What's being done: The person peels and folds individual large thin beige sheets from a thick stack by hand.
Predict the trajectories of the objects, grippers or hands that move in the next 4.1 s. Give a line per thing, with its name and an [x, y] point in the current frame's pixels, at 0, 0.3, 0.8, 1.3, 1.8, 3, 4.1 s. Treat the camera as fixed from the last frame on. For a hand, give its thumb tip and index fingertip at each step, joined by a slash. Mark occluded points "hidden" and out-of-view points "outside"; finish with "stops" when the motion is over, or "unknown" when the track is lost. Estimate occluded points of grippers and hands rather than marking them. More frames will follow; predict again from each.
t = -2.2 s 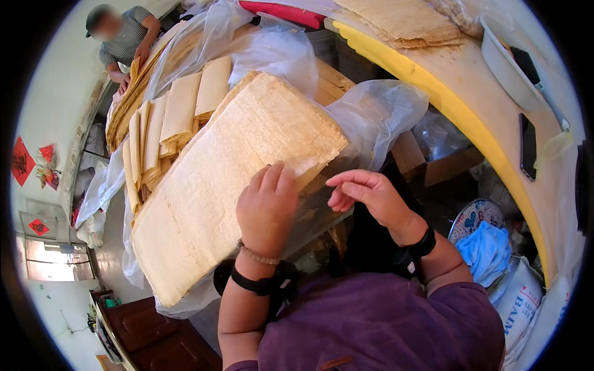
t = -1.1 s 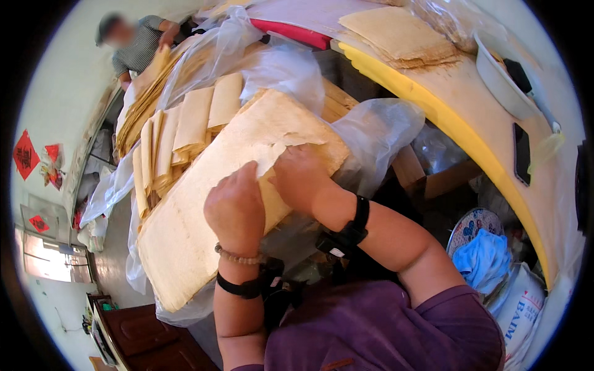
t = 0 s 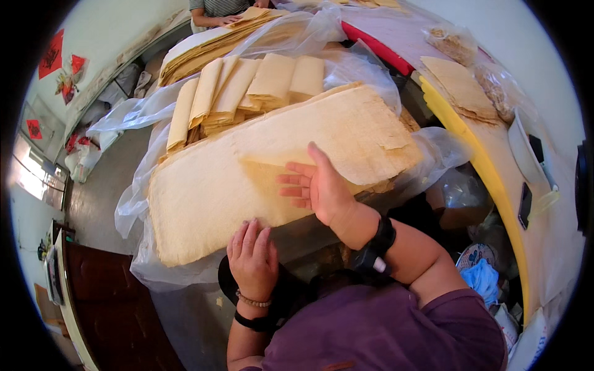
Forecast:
torn thin beige sheet: [325, 134] [331, 144] [317, 110] [401, 34] [407, 57] [303, 15] [303, 154]
left hand: [267, 240]/[267, 228] [268, 221]/[267, 207] [267, 207]/[263, 190] [267, 192]/[261, 175] [372, 133]/[340, 114] [252, 83]/[267, 77] [240, 223]/[238, 213]
right hand: [309, 143]/[287, 161] [330, 160]/[301, 178] [367, 104]/[355, 102] [495, 55]/[481, 43] [474, 56]/[456, 43] [517, 45]/[507, 8] [318, 177]/[312, 183]

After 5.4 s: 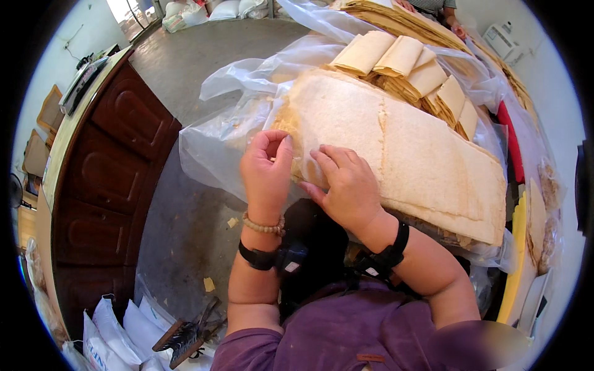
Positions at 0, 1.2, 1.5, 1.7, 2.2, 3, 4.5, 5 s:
large thin beige sheet: [348, 125] [349, 124] [349, 119] [348, 117] [355, 112] [375, 128] [394, 133] [438, 149]
left hand: [285, 137]/[285, 134] [297, 163]/[291, 156] [294, 165]/[289, 166] [296, 155]/[288, 156] [303, 142]/[300, 132] [328, 123]/[331, 119] [353, 106]/[345, 89] [344, 101]/[341, 85]
right hand: [311, 181]/[318, 154] [313, 157]/[314, 155] [331, 143]/[330, 144] [304, 150]/[309, 143] [340, 132]/[338, 122] [417, 104]/[411, 100] [461, 104]/[450, 101] [506, 149]/[498, 141]

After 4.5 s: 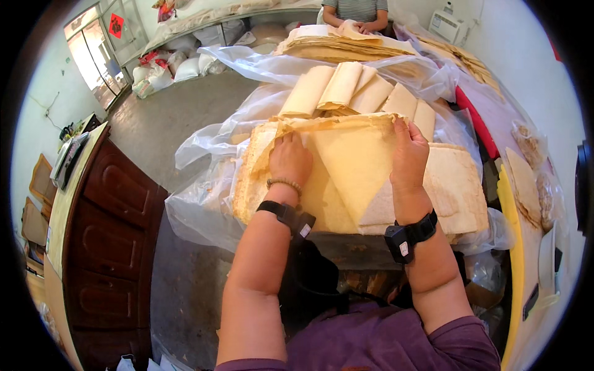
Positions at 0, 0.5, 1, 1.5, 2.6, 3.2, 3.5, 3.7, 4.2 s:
large thin beige sheet: [348, 162] [392, 163] [394, 186] [404, 187] [415, 181] [406, 183] [408, 184] [409, 185] [420, 182]
left hand: [304, 149]/[294, 135] [297, 147]/[291, 132] [350, 169]/[345, 157] [352, 176]/[335, 165] [386, 144]/[378, 133] [344, 189]/[325, 176] [344, 212]/[328, 215] [358, 216]/[350, 234] [379, 200]/[377, 211]
right hand: [397, 115]/[387, 116] [454, 139]/[445, 135] [452, 208]/[446, 214] [451, 217]/[462, 202] [397, 240]/[406, 202] [384, 252]/[394, 210] [377, 242]/[386, 208] [378, 243]/[387, 208] [379, 229]/[390, 201]

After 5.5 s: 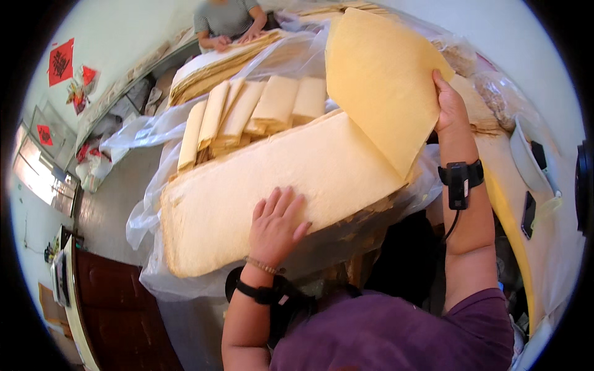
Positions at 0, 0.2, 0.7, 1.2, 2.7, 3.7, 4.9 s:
large thin beige sheet: [381, 93] [408, 81] [426, 93] [456, 74] [255, 215] [228, 205] [247, 208]
left hand: [307, 222]/[299, 195] [303, 222]/[296, 196] [301, 224]/[296, 197] [293, 224]/[286, 195] [287, 259]/[292, 244] [251, 248]/[226, 220] [272, 224]/[249, 196]
right hand: [433, 68]/[420, 66] [463, 54]/[451, 51] [498, 78]/[488, 74] [458, 65]/[447, 68] [337, 272]/[325, 262] [279, 239]/[262, 221] [275, 176]/[280, 159]

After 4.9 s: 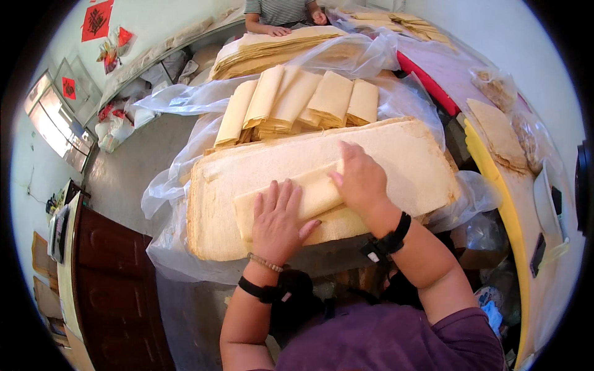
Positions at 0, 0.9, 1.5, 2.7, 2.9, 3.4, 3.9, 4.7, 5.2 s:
large thin beige sheet: [302, 197] [244, 65] [244, 104] stops
large thin beige sheet: [316, 158] [316, 158] [316, 158] [322, 171] [314, 168] [301, 174] [322, 171] [322, 172] [317, 165]
left hand: [314, 217]/[296, 185] [230, 103]/[223, 96] [384, 212]/[394, 188] [410, 200]/[411, 188] [400, 213]/[405, 199] [396, 207]/[402, 197] [402, 214]/[412, 189] [405, 195]/[414, 178] [396, 184]/[401, 172]
right hand: [328, 170]/[335, 154] [368, 199]/[373, 172] [457, 160]/[446, 156] [425, 180]/[424, 164] [427, 183]/[428, 163] [424, 184]/[423, 169] [442, 182]/[430, 170] [420, 197]/[433, 166] [426, 185]/[425, 176]

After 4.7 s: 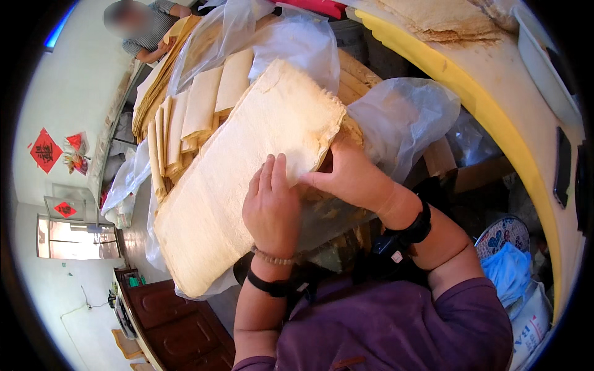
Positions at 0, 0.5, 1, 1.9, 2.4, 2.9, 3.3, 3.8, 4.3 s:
large thin beige sheet: [243, 172] [237, 167] [237, 171] [233, 172] [241, 177] [240, 179] [262, 177] [265, 177] [238, 177]
left hand: [286, 180]/[282, 157] [261, 179]/[260, 162] [284, 158]/[278, 139] [250, 173]/[247, 148] [250, 185]/[245, 165] [146, 214]/[136, 197] [239, 246]/[210, 215] [228, 259]/[224, 246] [263, 262]/[251, 247]
right hand: [305, 173]/[307, 121] [311, 149]/[310, 135] [316, 150]/[312, 136] [315, 112]/[325, 100] [286, 95]/[299, 88] [292, 77]/[316, 74] [292, 174]/[279, 141] [272, 197]/[281, 211] [196, 202]/[210, 193]

